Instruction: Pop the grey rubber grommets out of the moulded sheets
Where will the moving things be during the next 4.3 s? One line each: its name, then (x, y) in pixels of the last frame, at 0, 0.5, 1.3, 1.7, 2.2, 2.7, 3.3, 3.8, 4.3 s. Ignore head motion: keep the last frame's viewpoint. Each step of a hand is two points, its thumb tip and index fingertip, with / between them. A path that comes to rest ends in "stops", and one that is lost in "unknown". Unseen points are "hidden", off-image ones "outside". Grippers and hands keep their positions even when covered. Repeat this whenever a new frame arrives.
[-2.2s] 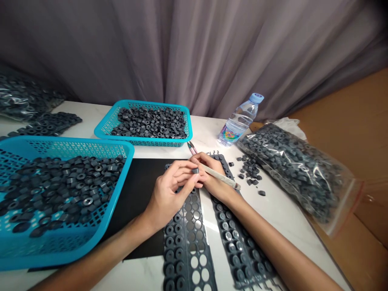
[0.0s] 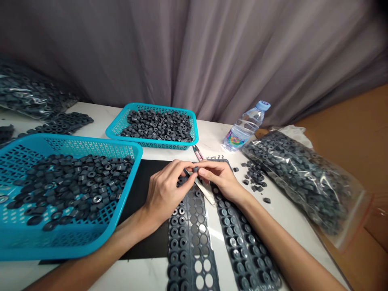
grey rubber grommet: (195, 170) (196, 169) (195, 170) (197, 173) (199, 171) (213, 179) (201, 148) (194, 141) (193, 142)
pink-handled snips: (198, 154) (198, 154) (198, 154) (198, 154) (200, 156) (196, 159) (224, 140) (224, 150) (229, 147)
left hand: (194, 173)/(194, 169) (193, 172)/(195, 168) (194, 175)/(195, 171) (197, 178)/(197, 171) (197, 174)/(199, 171) (212, 177)/(212, 173) (200, 146)/(198, 142) (195, 138)/(193, 138) (191, 141)/(189, 136)
right hand: (199, 170)/(191, 167) (200, 170)/(196, 169) (200, 170)/(192, 167) (198, 174)/(193, 168) (201, 162)/(199, 151) (203, 165)/(199, 160) (231, 139)/(218, 144) (238, 153)/(227, 178) (231, 158)/(217, 152)

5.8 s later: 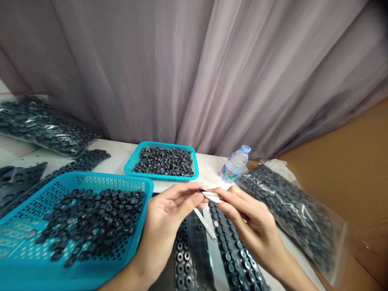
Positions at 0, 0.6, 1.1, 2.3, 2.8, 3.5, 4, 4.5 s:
pink-handled snips: (212, 196) (212, 196) (213, 195) (218, 192) (219, 179) (209, 188) stops
left hand: (202, 193)/(202, 184) (201, 192)/(201, 185) (201, 192)/(200, 185) (202, 193)/(201, 186) (198, 188)/(198, 182) (204, 194)/(204, 188) (204, 193)/(206, 191) (203, 190)/(209, 191)
right hand: (221, 205)/(209, 188) (223, 206)/(209, 190) (224, 205)/(212, 189) (227, 200)/(215, 186) (225, 185)/(215, 176) (211, 189)/(206, 184) stops

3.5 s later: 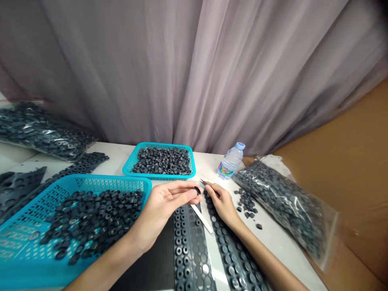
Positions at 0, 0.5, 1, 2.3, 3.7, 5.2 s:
pink-handled snips: (206, 185) (205, 185) (205, 186) (206, 189) (193, 195) (190, 192)
left hand: (198, 190)/(198, 184) (198, 188)/(200, 187) (196, 186)/(202, 187) (200, 192)/(205, 187) (200, 205)/(198, 206) (198, 228)/(191, 199)
right hand: (208, 186)/(203, 182) (207, 187)/(203, 183) (207, 188)/(201, 183) (205, 192)/(203, 185) (203, 195)/(197, 196) (244, 195)/(240, 194)

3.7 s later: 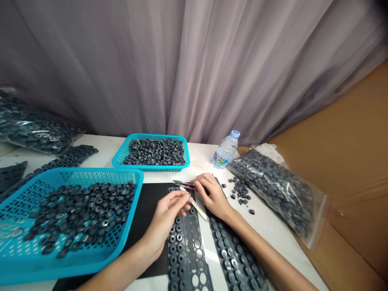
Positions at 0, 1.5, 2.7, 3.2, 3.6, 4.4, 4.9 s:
slim white craft knife: (196, 205) (196, 205) (176, 195) (176, 192) (170, 194) (168, 203) (205, 188)
partly emptied grey moulded sheet: (186, 241) (186, 241) (186, 241) (177, 242) (174, 242) (169, 236) (164, 236)
left hand: (192, 194)/(191, 196) (192, 216)/(185, 189) (174, 212)/(173, 191) (167, 206)/(171, 189) (165, 206)/(164, 187) (159, 205)/(164, 186) (164, 225)/(168, 200)
right hand: (197, 185)/(190, 185) (238, 183)/(234, 182) (189, 201)/(181, 190) (190, 190)/(184, 180) (186, 198)/(184, 187) (185, 206)/(187, 205) (212, 187)/(222, 197)

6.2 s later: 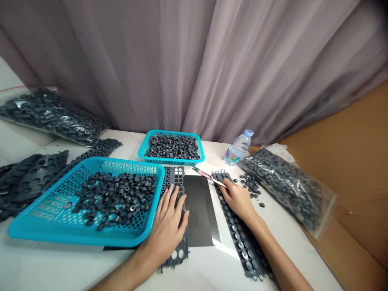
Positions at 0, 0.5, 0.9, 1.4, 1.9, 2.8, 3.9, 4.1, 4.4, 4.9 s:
slim white craft knife: (218, 182) (218, 182) (220, 183) (223, 190) (206, 181) (216, 165) (198, 174) (214, 182) (220, 188) (228, 198)
pink-handled snips: (203, 173) (203, 173) (203, 173) (203, 173) (200, 175) (213, 163) stops
full grey moulded grommet sheet: (239, 221) (239, 221) (239, 221) (239, 221) (245, 226) (234, 225) (213, 225) (211, 227) (210, 227) (207, 222)
left hand: (185, 210)/(187, 195) (187, 210)/(189, 194) (187, 210)/(188, 193) (185, 211)/(185, 194) (240, 254)/(243, 229) (223, 232)/(229, 221) (217, 221)/(219, 208) (207, 207)/(198, 187) (203, 199)/(197, 182) (198, 192)/(201, 179)
right hand: (222, 185)/(224, 190) (222, 186)/(224, 189) (221, 186)/(226, 192) (218, 181)/(219, 183) (207, 180)/(208, 174) (220, 168)/(221, 164) (199, 176)/(196, 175) (212, 182)/(212, 187) (219, 189)/(221, 202) (224, 182)/(217, 173)

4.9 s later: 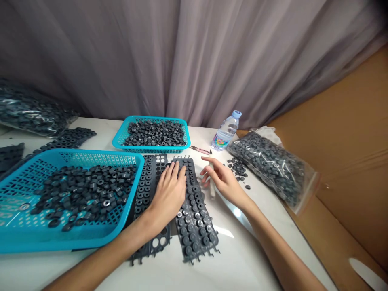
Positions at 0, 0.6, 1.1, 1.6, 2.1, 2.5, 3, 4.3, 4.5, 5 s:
slim white craft knife: (212, 184) (229, 176) (218, 184) (220, 183) (223, 179) (220, 183) (213, 184) (219, 183) (213, 185) (212, 187)
full grey moulded grommet sheet: (192, 209) (190, 207) (190, 206) (191, 207) (190, 212) (190, 216) stops
left hand: (182, 180)/(185, 166) (201, 193)/(188, 164) (189, 171)/(186, 161) (201, 197)/(195, 174) (202, 222)/(198, 193) (189, 181)/(188, 175) (191, 187)/(192, 177) (191, 187)/(192, 178) (191, 187)/(190, 174) (190, 187)/(191, 174)
right hand: (207, 167)/(201, 159) (221, 163)/(207, 167) (201, 175)/(200, 175) (202, 175)/(202, 176) (201, 174)/(203, 176) (200, 176)/(201, 178) (196, 176)/(194, 176) (198, 172)/(195, 171) (195, 177)/(193, 176) (194, 178)/(192, 178)

